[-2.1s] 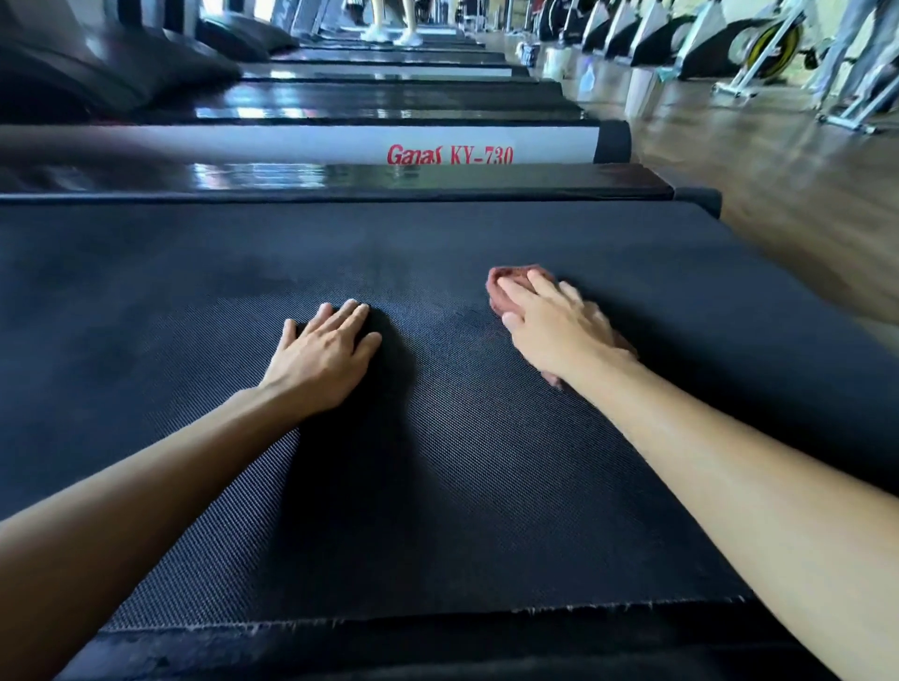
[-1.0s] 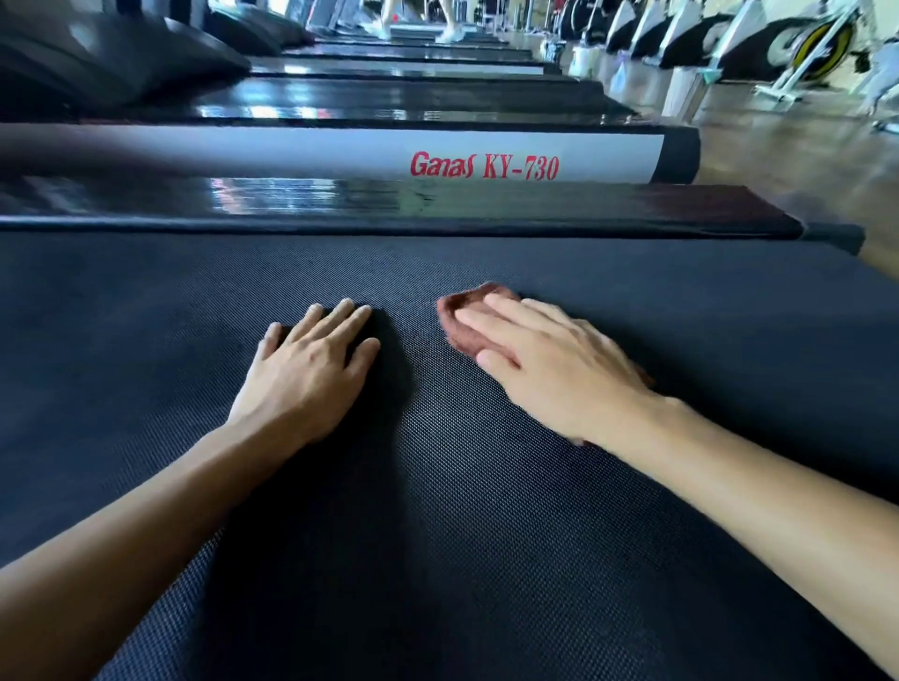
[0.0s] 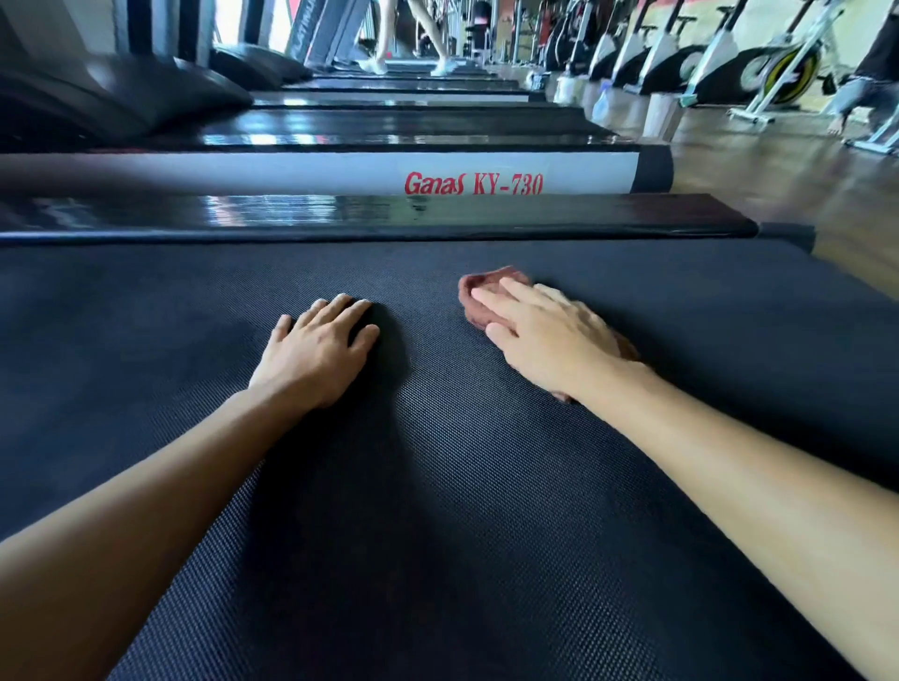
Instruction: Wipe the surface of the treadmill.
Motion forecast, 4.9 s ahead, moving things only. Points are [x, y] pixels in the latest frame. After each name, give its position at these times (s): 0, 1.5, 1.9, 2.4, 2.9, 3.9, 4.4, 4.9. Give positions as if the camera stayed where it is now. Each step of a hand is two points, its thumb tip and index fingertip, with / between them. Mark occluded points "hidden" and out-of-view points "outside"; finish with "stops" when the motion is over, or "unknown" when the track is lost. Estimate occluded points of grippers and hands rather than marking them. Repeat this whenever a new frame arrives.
reddish-brown cleaning cloth: [528, 324] outside outside outside [818, 499] [643, 312] [594, 261] [573, 274]
left hand: [375, 325]/[368, 295] [651, 531]/[602, 437] [629, 512]/[586, 429] [595, 472]/[560, 406] [573, 443]/[550, 382] [511, 312]/[491, 281] stops
right hand: [492, 319]/[478, 281] outside/[873, 578] outside/[861, 448] [814, 456]/[790, 386] [751, 489]/[716, 413] [620, 292]/[609, 261] [560, 259]/[557, 233] [549, 269]/[537, 241]

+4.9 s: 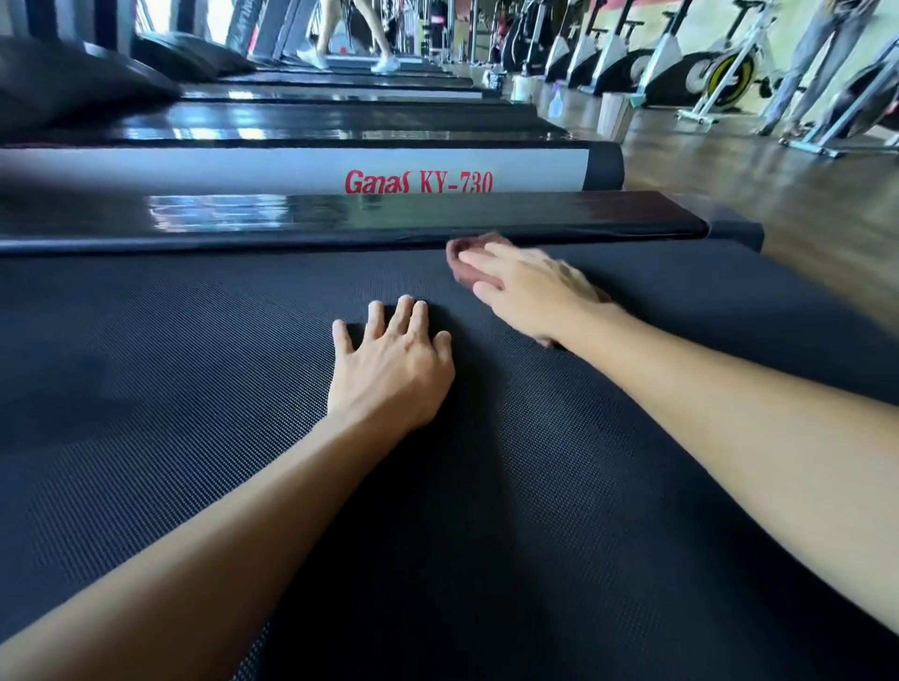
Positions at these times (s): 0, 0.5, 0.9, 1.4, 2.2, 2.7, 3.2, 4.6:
reddish-brown cleaning cloth: [511, 282] [669, 460] outside outside outside [840, 531] [738, 428] [592, 312]
left hand: [441, 331]/[418, 299] [484, 473]/[449, 406] [606, 667]/[528, 530] outside/[756, 570] [730, 590]/[651, 473] [596, 435]/[538, 379] [545, 358]/[500, 315] [557, 354]/[503, 311]
right hand: [484, 278]/[471, 246] [609, 462]/[575, 389] outside outside outside/[892, 504] [798, 538]/[740, 449] [721, 447]/[669, 381] [569, 299]/[547, 262]

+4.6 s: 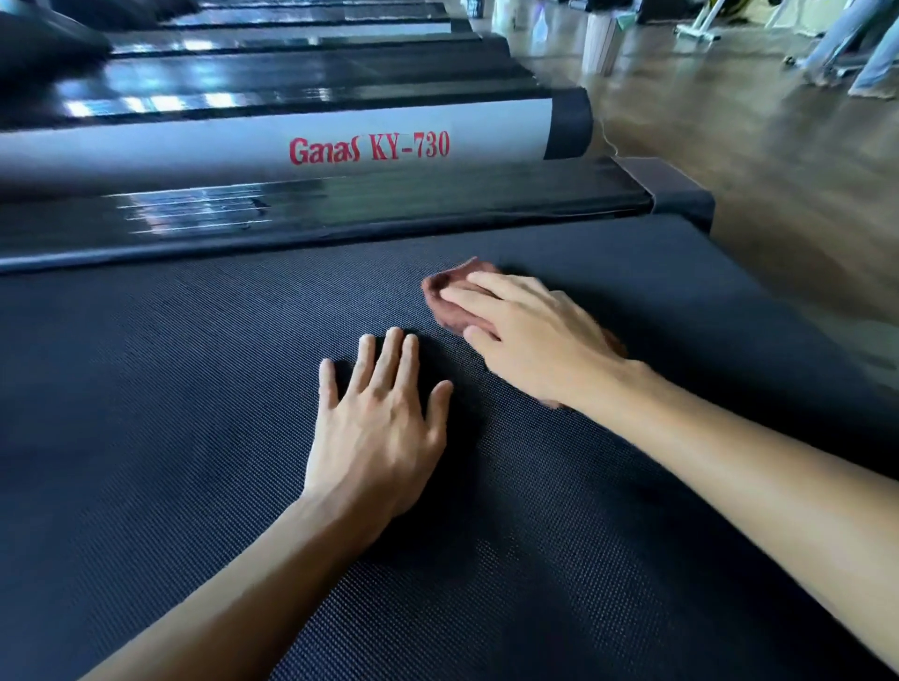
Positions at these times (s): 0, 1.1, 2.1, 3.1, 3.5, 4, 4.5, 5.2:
reddish-brown cleaning cloth: [506, 320] outside outside [666, 390] [593, 292] [564, 260] [576, 247] [724, 255]
left hand: [446, 385]/[408, 329] [517, 419]/[473, 377] [634, 480]/[571, 408] [519, 350]/[484, 306] stops
right hand: [480, 309]/[459, 268] outside outside [628, 403]/[599, 351] [559, 299]/[545, 262] [531, 273]/[515, 241] [559, 252]/[539, 219] [691, 258]/[683, 224]

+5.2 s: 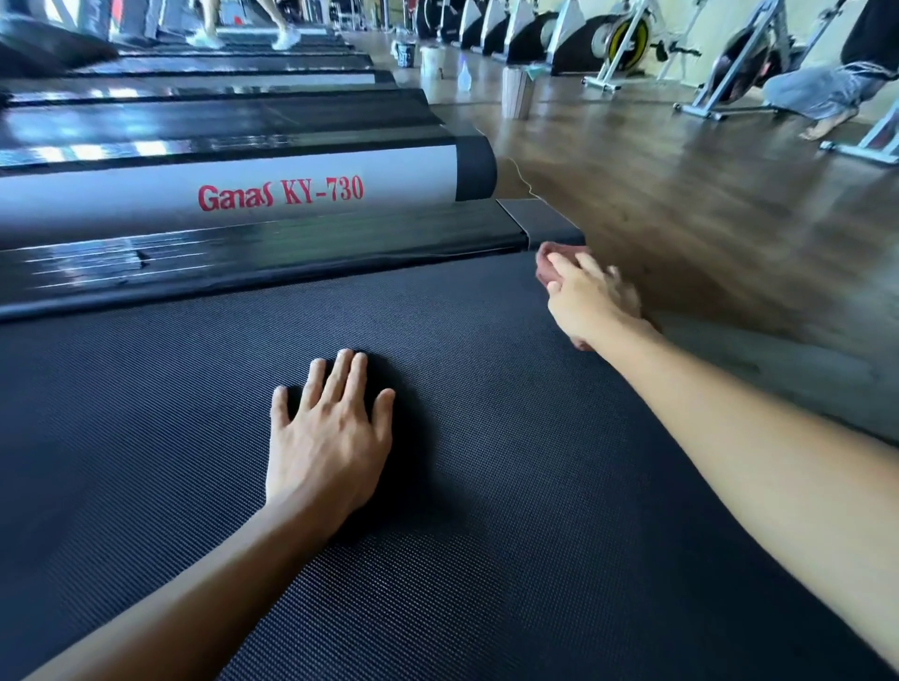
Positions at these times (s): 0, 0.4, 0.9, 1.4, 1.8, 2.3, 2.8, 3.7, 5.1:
reddish-brown cleaning cloth: [579, 286] [624, 342] [666, 417] [784, 491] outside outside outside [690, 672] hidden
left hand: [385, 390]/[354, 344] [385, 391]/[354, 347] [386, 391]/[356, 351] [517, 483]/[484, 426] [594, 665]/[553, 530] outside/[531, 592] outside/[489, 635] outside/[390, 649] unknown
right hand: [551, 291]/[545, 260] [574, 346]/[561, 305] [633, 410]/[605, 359] [728, 490]/[702, 421] [835, 672]/[793, 571] outside/[888, 597] outside/[693, 658] outside/[586, 571] unknown

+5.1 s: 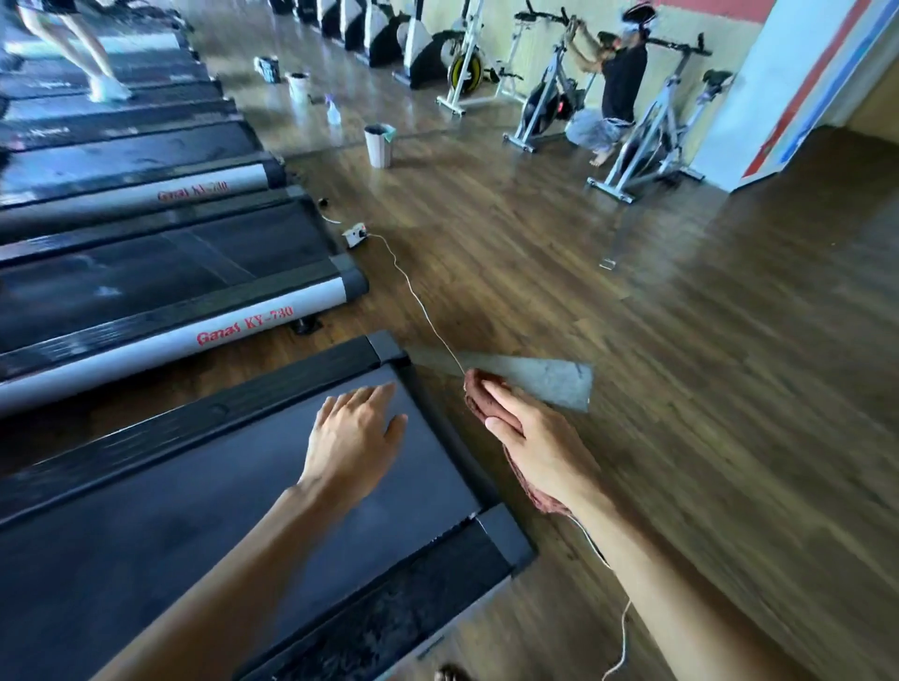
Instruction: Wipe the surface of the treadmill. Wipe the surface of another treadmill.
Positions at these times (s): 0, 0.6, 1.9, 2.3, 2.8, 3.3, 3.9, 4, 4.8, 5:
reddish-brown cleaning cloth: [515, 441] [675, 432] [546, 172] [489, 140] [409, 124] [346, 128] [310, 170] [298, 180] [174, 130] [131, 130]
left hand: [399, 410]/[391, 382] [554, 400]/[547, 368] [496, 168]/[486, 164] [449, 139]/[438, 138] [376, 133]/[365, 135] [310, 137]/[301, 140] [272, 178]/[269, 179] [263, 184]/[261, 185] [126, 137]/[117, 137] [81, 141]/[71, 142]
right hand: [488, 417]/[484, 375] [646, 399]/[642, 349] [531, 164]/[521, 147] [475, 135]/[463, 123] [397, 121]/[385, 114] [333, 122]/[325, 121] [299, 168]/[298, 166] [289, 176]/[289, 174] [161, 128]/[147, 119] [114, 128]/[98, 121]

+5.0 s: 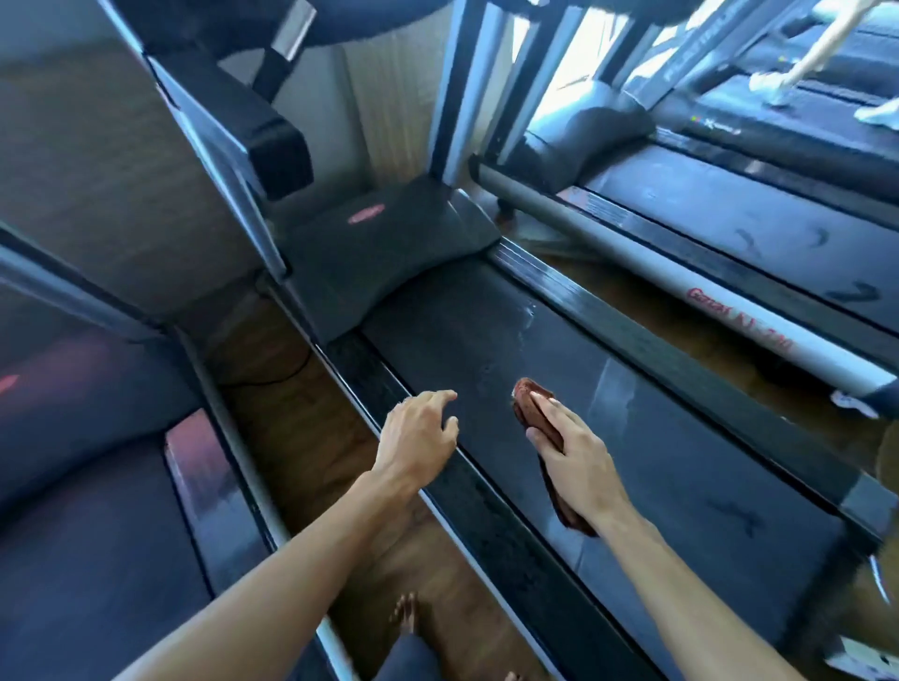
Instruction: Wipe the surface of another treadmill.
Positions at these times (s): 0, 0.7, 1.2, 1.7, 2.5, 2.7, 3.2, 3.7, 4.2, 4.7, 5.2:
reddish-brown cleaning cloth: [553, 452] [511, 397] [502, 395] [468, 366] [400, 349] [396, 347] [399, 347] [388, 327] [393, 314] [406, 305] [426, 293]
left hand: [452, 414]/[454, 388] [468, 365]/[478, 351] [479, 373]/[487, 365] [445, 343]/[451, 332] [384, 323]/[389, 312] [373, 324]/[379, 316] [408, 344]/[408, 327] [399, 326]/[401, 310] [403, 314]/[406, 302] [417, 304]/[420, 292] [435, 295]/[439, 283]
right hand: [531, 428]/[532, 388] [508, 379]/[524, 357] [501, 385]/[512, 372] [462, 360]/[471, 347] [390, 345]/[395, 332] [386, 345]/[391, 334] [420, 341]/[430, 335] [431, 349]/[444, 341] [431, 350]/[445, 343] [432, 348]/[444, 345] [470, 329]/[482, 322]

